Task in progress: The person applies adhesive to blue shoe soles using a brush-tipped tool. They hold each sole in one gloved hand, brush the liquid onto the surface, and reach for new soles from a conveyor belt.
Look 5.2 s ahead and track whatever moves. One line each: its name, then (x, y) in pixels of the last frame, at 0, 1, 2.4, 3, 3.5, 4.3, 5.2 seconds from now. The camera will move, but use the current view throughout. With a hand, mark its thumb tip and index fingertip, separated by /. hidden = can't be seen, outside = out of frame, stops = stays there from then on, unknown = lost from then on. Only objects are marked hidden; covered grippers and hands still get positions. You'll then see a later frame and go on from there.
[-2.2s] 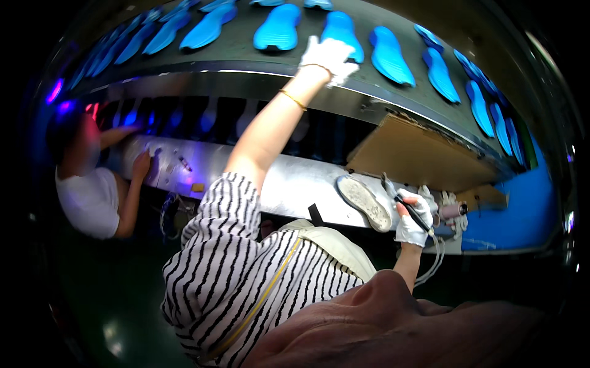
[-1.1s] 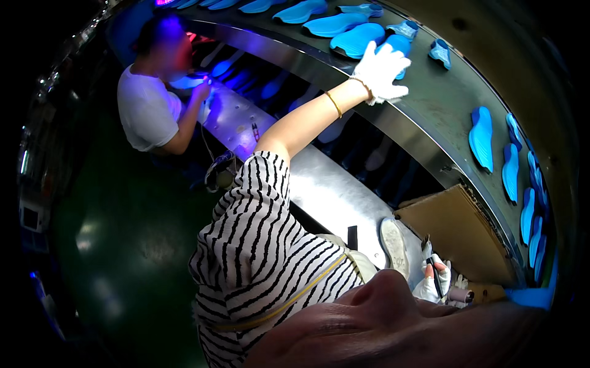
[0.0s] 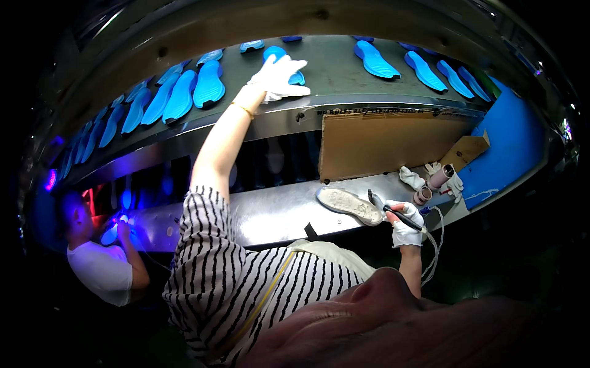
black brush tool with hose: (401, 216) (363, 176) (338, 220) (344, 218) (351, 207) (341, 206) (360, 189)
blue shoe sole: (284, 67) (248, 191) (309, 201) (293, 173) (276, 162) (312, 175) (274, 181)
left hand: (305, 91)/(302, 63) (186, 120)/(189, 148) (272, 165)/(318, 165) (254, 170)/(311, 154) (232, 172)/(297, 141) (315, 150)/(321, 150) (251, 149)/(288, 154)
right hand: (386, 213)/(392, 208) (349, 179)/(352, 166) (323, 217)/(327, 212) (326, 218)/(328, 214) (330, 212)/(335, 205) (325, 220)/(323, 215) (340, 196)/(344, 189)

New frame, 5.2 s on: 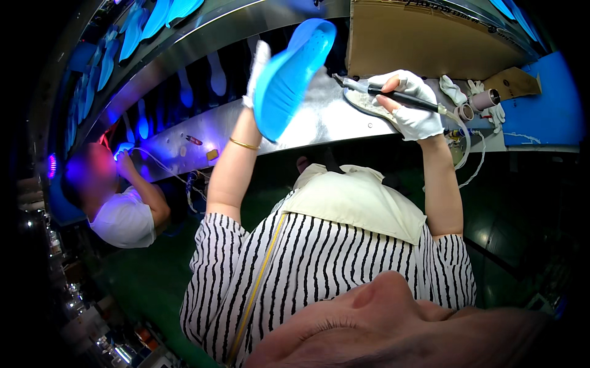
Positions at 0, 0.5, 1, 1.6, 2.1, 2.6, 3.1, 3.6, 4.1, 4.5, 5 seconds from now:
black brush tool with hose: (403, 98) (386, 108) (370, 115) (397, 123) (414, 142) (394, 113) (384, 131) (374, 109) (398, 105) (415, 101) (400, 107)
blue shoe sole: (293, 78) (348, 101) (329, 83) (344, 74) (370, 66) (336, 37) (325, 32) (367, 56) (374, 86) (375, 66) (360, 71)
left hand: (262, 43)/(310, 47) (312, 70)/(351, 68) (287, 60)/(334, 52) (297, 44)/(346, 42) (328, 73)/(371, 58) (285, 47)/(344, 30) (274, 31)/(341, 20) (330, 34)/(348, 45) (362, 56)/(366, 70) (332, 44)/(361, 57) (320, 67)/(361, 67)
right hand: (376, 102)/(383, 94) (361, 99)/(365, 86) (348, 112)/(352, 102) (372, 124)/(373, 119) (394, 140)/(399, 134) (366, 115)/(368, 108) (357, 138)/(357, 132) (353, 121)/(354, 116) (375, 116)/(376, 111) (391, 108)/(395, 103) (370, 101)/(374, 99)

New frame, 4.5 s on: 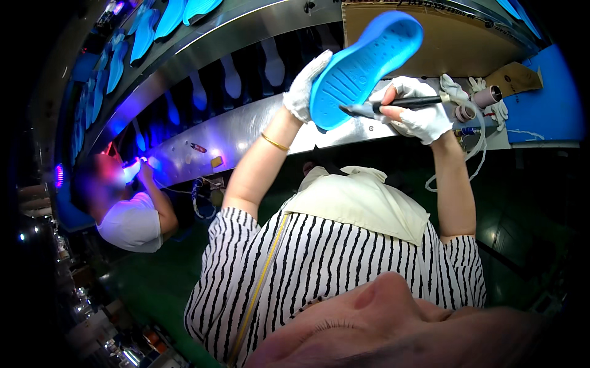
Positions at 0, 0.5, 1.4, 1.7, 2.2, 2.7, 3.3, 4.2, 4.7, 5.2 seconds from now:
black brush tool with hose: (407, 102) (393, 110) (398, 74) (408, 81) (424, 95) (424, 103) (404, 91) (395, 92) (371, 80) (355, 121)
blue shoe sole: (363, 70) (348, 75) (356, 87) (352, 79) outside (130, 56) stops
blue shoe sole: hidden hidden hidden hidden hidden outside (162, 23) (251, 130) (328, 118) (329, 116)
left hand: (324, 50)/(354, 61) (313, 74)/(355, 70) (318, 81)/(357, 81) (318, 77)/(343, 67) outside (258, 5)/outside (170, 47)/(161, 42) (191, 68)/(217, 64) (274, 89)/(325, 71) (278, 83)/(327, 73)
right hand: (383, 111)/(387, 105) (362, 105)/(365, 103) (375, 66)/(380, 62) (391, 81)/(390, 73) (402, 93)/(408, 87) (404, 103)/(413, 95) (384, 91)/(387, 83) (374, 90)/(379, 77) (342, 72)/(348, 65) (335, 116)/(337, 105)

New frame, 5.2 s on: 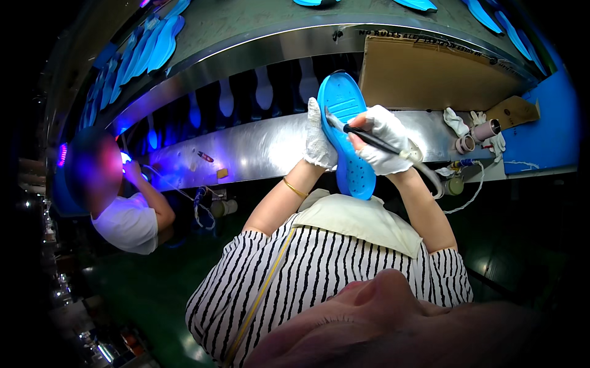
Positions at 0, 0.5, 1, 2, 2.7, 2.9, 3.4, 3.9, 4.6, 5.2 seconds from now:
black brush tool with hose: (372, 140) (393, 157) (375, 161) (370, 156) (374, 141) (391, 138) (400, 121) (369, 152) (373, 161) (378, 158)
blue shoe sole: (347, 134) (351, 140) (319, 104) (347, 100) (330, 108) (309, 91) (334, 133) (341, 129) (319, 119) (323, 97)
left hand: (306, 98)/(347, 96) (324, 125)/(357, 127) (272, 105)/(341, 81) (328, 84)/(351, 83) (330, 78)/(340, 83) (283, 75)/(319, 70) (310, 114)/(346, 111) (303, 104)/(346, 97) (278, 97)/(320, 85) (280, 107)/(332, 82)
right hand: (354, 134)/(358, 124) (371, 155)/(376, 149) (355, 165)/(358, 159) (355, 166)/(354, 162) (362, 150)/(361, 147) (375, 148)/(377, 144) (377, 114)/(384, 107) (351, 146)/(353, 136) (352, 167)/(352, 160) (353, 163)/(355, 158)

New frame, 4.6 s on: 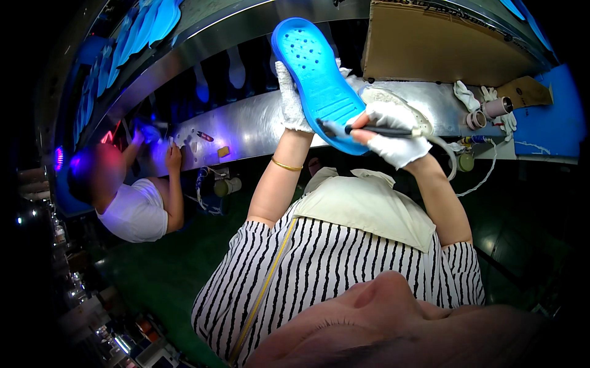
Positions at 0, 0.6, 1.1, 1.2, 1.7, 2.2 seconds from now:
blue shoe sole: (319, 86) (322, 61) (316, 53) (317, 52) (328, 53) (321, 48)
left hand: (272, 65)/(319, 51) (272, 74)/(331, 45) (265, 65)/(328, 38) (266, 62)/(330, 37) (271, 56)/(330, 41) (268, 44)/(328, 34)
right hand: (356, 137)/(356, 129) (358, 132)/(360, 127) (361, 132)/(362, 126) (358, 136)/(359, 131) (361, 125)/(363, 123) (367, 137)/(370, 129)

